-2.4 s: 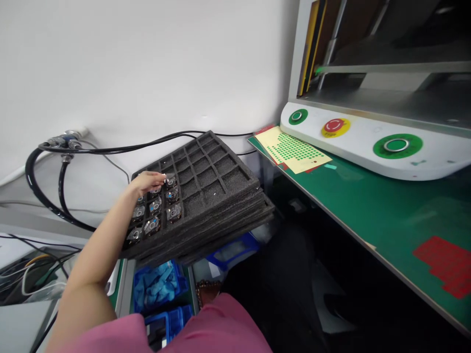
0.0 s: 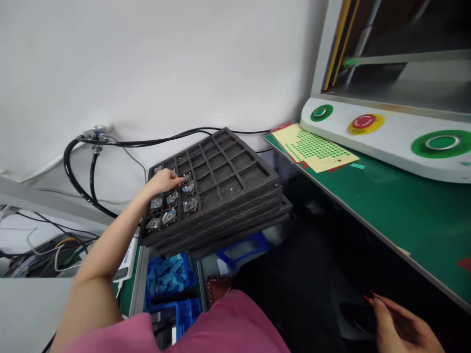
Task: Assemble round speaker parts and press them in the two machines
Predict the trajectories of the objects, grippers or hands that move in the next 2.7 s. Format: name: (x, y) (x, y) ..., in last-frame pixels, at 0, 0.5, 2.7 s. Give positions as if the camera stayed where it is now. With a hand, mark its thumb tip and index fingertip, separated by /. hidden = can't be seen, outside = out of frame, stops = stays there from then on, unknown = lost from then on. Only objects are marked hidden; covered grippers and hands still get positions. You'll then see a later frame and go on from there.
left hand: (184, 179)/(178, 187) (189, 190)/(178, 194) unknown
right hand: (375, 298)/(376, 304) (355, 297)/(361, 299) outside

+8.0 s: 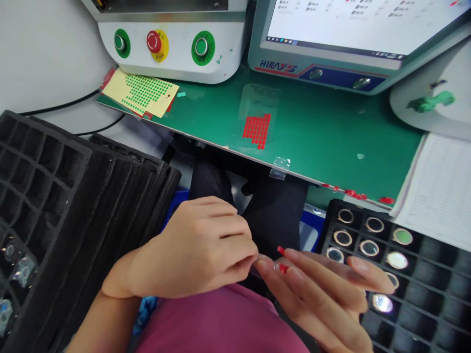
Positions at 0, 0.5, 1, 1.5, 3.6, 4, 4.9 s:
round rose-gold and black casing: hidden hidden hidden hidden (81, 222) (259, 217) (270, 230)
clear plastic film: (268, 263) (259, 256) (256, 204) (254, 174) (257, 163) stops
left hand: (254, 247)/(243, 259) (248, 242)/(247, 251) (252, 219)/(266, 210) (251, 168)/(254, 173) (125, 210)/(123, 210) (263, 226)/(273, 206) (286, 285)/(296, 211)

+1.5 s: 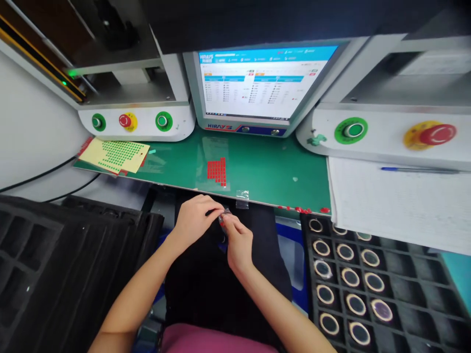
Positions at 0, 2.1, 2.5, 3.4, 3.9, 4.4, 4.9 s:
round rose-gold and black casing: hidden (54, 309) (220, 261) (231, 272) (227, 271) (223, 273) (224, 278)
clear plastic film: (225, 213) (227, 201) stops
left hand: (221, 208)/(224, 212) (100, 284)/(100, 283) (224, 269)/(230, 249) (253, 326)/(243, 251) (243, 317)/(238, 254) (240, 317)/(236, 255) (236, 341)/(242, 251)
right hand: (224, 216)/(220, 218) (203, 245)/(211, 238) (240, 274)/(254, 270) (239, 281)/(262, 277) (230, 287)/(258, 274) (227, 283)/(251, 271) (230, 284)/(231, 241)

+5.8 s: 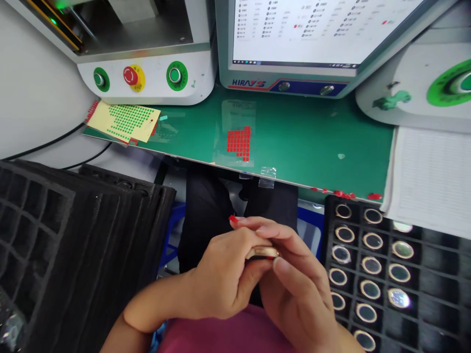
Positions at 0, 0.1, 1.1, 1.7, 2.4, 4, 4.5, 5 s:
round rose-gold and black casing: (262, 254) (265, 258) (260, 264) (262, 269) (261, 274) (212, 143) stops
round rose-gold and black casing: outside outside outside outside hidden outside (168, 285) (250, 255)
left hand: (271, 263)/(280, 258) (272, 270)/(278, 261) (257, 239)/(271, 265) (253, 238)/(272, 288) (271, 254)/(277, 299) (3, 321)/outside (179, 269)/(178, 269) (239, 264)/(272, 229)
right hand: (276, 252)/(264, 235) (273, 255)/(264, 241) (296, 303)/(286, 236) (275, 325)/(267, 241) (269, 335)/(272, 255) unknown

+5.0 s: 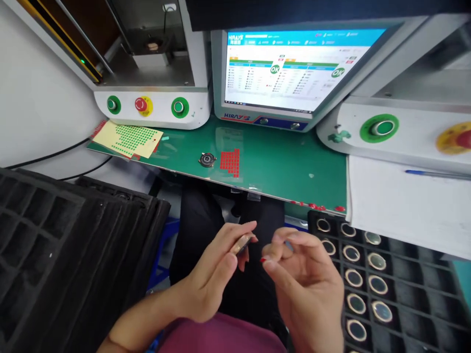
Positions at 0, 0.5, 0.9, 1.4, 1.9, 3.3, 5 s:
round rose-gold and black casing: hidden (249, 221) (252, 226) (250, 232) (241, 232) (236, 234) (185, 317)
left hand: (233, 255)/(258, 226) (258, 279)/(264, 217) (264, 283)/(268, 218) (262, 278)/(268, 219) (253, 271)/(262, 221) (257, 259)/(260, 265) (240, 263)/(252, 272)
right hand: (264, 257)/(289, 243) (263, 252)/(285, 235) (262, 256)/(287, 240) (261, 258)/(287, 242) (254, 259)/(274, 237) (260, 245)/(248, 237) (234, 285)/(250, 263)

